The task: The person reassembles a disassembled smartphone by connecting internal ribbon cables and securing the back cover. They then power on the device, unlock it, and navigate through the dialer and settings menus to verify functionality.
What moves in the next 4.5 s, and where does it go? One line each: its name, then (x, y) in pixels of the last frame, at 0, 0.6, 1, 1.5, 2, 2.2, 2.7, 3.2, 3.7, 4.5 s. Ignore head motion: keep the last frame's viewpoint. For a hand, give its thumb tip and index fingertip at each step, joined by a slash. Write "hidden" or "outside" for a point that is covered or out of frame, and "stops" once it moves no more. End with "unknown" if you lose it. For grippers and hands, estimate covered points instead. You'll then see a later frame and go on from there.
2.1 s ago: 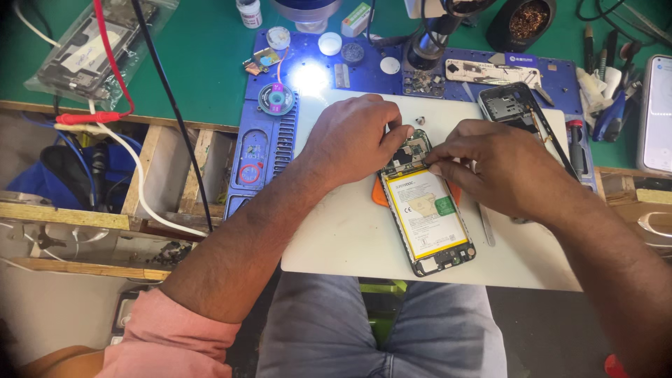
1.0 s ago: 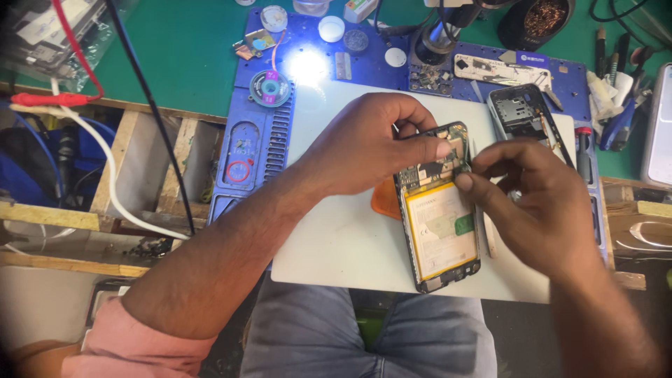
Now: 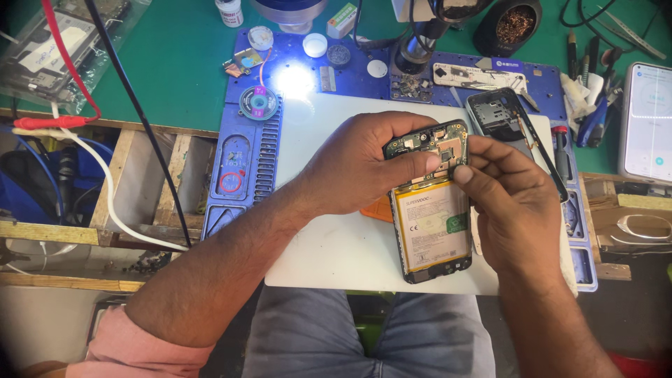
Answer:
opened smartphone with exposed battery: (430, 202) (428, 202) (430, 198) (426, 200) (428, 198) (429, 198) (429, 199) (425, 213) (423, 246) (426, 261)
left hand: (435, 163)/(444, 139) (432, 162)/(441, 138) (433, 156)/(445, 130) (421, 157)/(441, 130) (423, 154)/(444, 125) (424, 154)/(443, 123) (427, 146)/(440, 120) (387, 177)/(388, 145) (378, 243)/(398, 207) (392, 227)/(408, 215)
right hand: (464, 171)/(467, 140) (455, 169)/(463, 139) (460, 174)/(462, 134) (459, 175)/(461, 136) (459, 172)/(460, 134) (459, 171)/(459, 135) (455, 160)/(450, 128) (415, 269)/(433, 209) (443, 295)/(435, 245) (455, 245)/(469, 224)

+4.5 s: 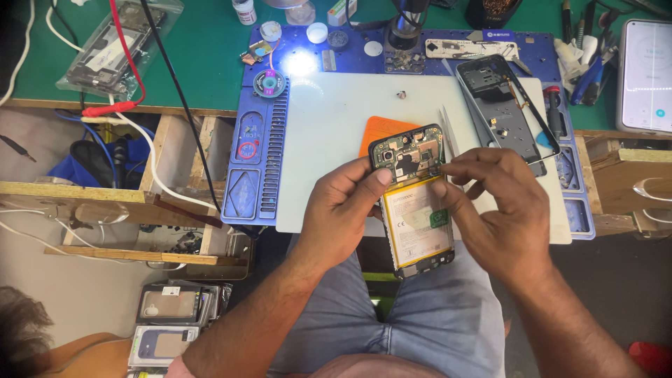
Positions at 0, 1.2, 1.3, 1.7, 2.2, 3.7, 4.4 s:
opened smartphone with exposed battery: (415, 202) (375, 261) (377, 253) (375, 190) (377, 185) (374, 186) (370, 188)
left hand: (383, 173)/(401, 168) (388, 218)/(405, 216) (392, 210)/(408, 202) (424, 161)/(431, 150) (388, 174)/(411, 140) (432, 162)/(404, 155) (418, 166)/(408, 159)
right hand: (438, 185)/(448, 165) (431, 270)/(429, 218) (431, 260)/(432, 207) (420, 213)/(441, 183) (425, 219)/(443, 184) (438, 202)/(447, 176) (441, 159)/(434, 152)

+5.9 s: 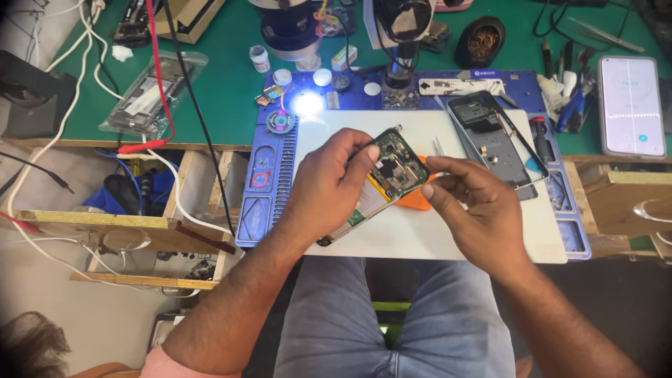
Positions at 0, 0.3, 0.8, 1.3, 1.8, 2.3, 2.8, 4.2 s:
opened smartphone with exposed battery: (370, 187) (370, 190) (363, 190) (383, 195) (384, 208) (383, 224) (386, 227) (378, 312)
left hand: (375, 151)/(370, 148) (383, 159)/(380, 151) (379, 160)/(377, 150) (371, 159)/(371, 154) (373, 173)/(373, 166) (378, 190)/(378, 183) (373, 196)/(386, 188) (371, 275)/(382, 249)
right hand: (428, 192)/(431, 164) (429, 189)/(431, 165) (418, 174)/(416, 161) (425, 183)/(443, 161) (404, 196)/(404, 180) (405, 210)/(413, 197) (392, 220)/(390, 204) (410, 287)/(412, 260)

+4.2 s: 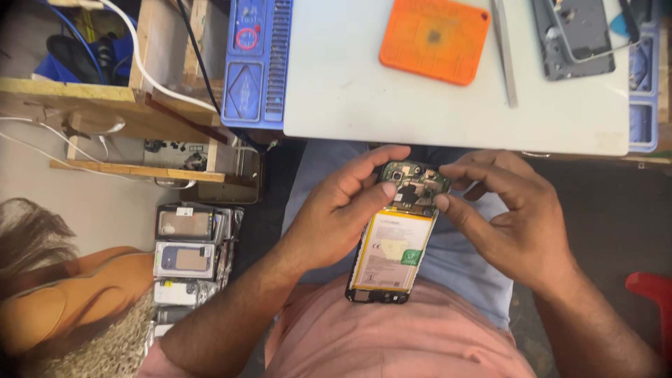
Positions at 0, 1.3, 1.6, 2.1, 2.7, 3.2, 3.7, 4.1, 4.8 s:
opened smartphone with exposed battery: (397, 233) (390, 238) (391, 240) (394, 242) (390, 243) (392, 242) (395, 239) (414, 208) (433, 181)
left hand: (391, 190)/(407, 155) (381, 167)/(397, 164) (382, 170)/(395, 167) (389, 173)/(404, 173) (395, 181)/(401, 179) (396, 180)/(402, 181) (401, 193)/(405, 176) (410, 168)/(415, 160) (432, 151)/(432, 138)
right hand: (440, 205)/(447, 171) (433, 181)/(434, 178) (431, 184)/(436, 181) (436, 187)/(429, 180) (431, 188)/(424, 185) (426, 189)/(423, 184) (427, 193)/(421, 181) (460, 175)/(453, 128) (454, 156)/(463, 127)

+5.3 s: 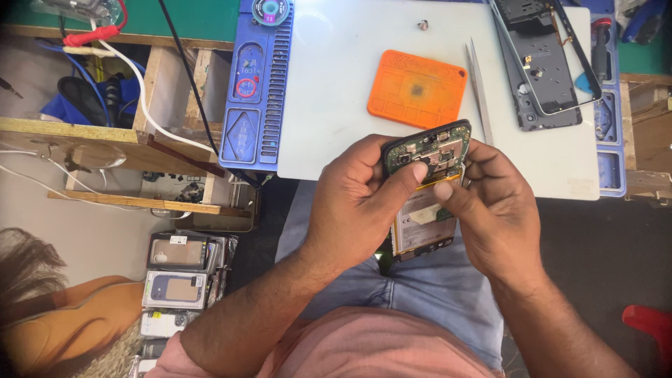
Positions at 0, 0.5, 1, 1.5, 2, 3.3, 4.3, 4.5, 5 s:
opened smartphone with exposed battery: (424, 191) (422, 198) (427, 195) (427, 187) (427, 186) (457, 130) (462, 125) (465, 126) (450, 107)
left hand: (418, 171)/(420, 158) (416, 173)/(419, 160) (417, 166)/(422, 160) (415, 159)/(421, 150) (413, 163)/(419, 151) (420, 111)/(424, 82) (433, 115)/(441, 86) (434, 114)/(443, 87) (419, 100)/(433, 77)
right hand: (443, 185)/(449, 147) (439, 179)/(446, 153) (422, 175)/(437, 145) (448, 174)/(451, 129) (452, 159)/(450, 127) (474, 135)/(461, 116) (487, 126)/(470, 114) (487, 126)/(471, 113) (478, 120)/(466, 109)

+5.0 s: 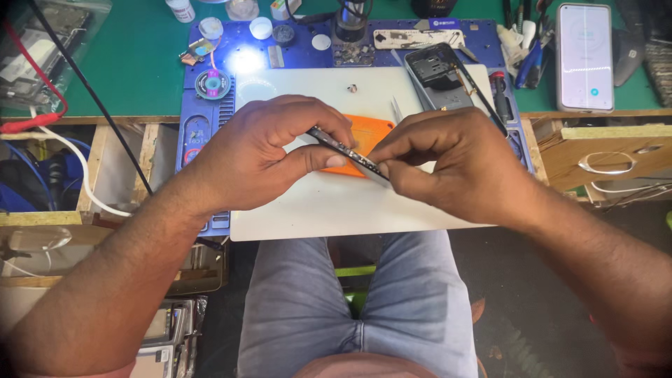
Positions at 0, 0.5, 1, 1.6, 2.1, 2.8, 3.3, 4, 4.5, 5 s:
opened smartphone with exposed battery: (362, 163) (371, 173) (372, 170) (375, 168) (379, 170) (382, 171) (380, 169) (377, 166) stops
left hand: (335, 159)/(342, 141) (337, 160)/(341, 141) (348, 150)/(344, 132) (350, 147)/(346, 130) (358, 145)/(357, 129) (358, 146)/(354, 131) (357, 146)/(353, 132) (357, 143)/(354, 128) (357, 143)/(354, 128) (377, 142)/(372, 120)
right hand: (388, 171)/(378, 163) (389, 170)/(377, 165) (393, 156)/(382, 152) (399, 150)/(386, 145) (396, 149)/(385, 143) (401, 152)/(388, 145) (398, 149)/(385, 144) (399, 149)/(388, 142) (399, 149)/(387, 142) (393, 176)/(390, 135)

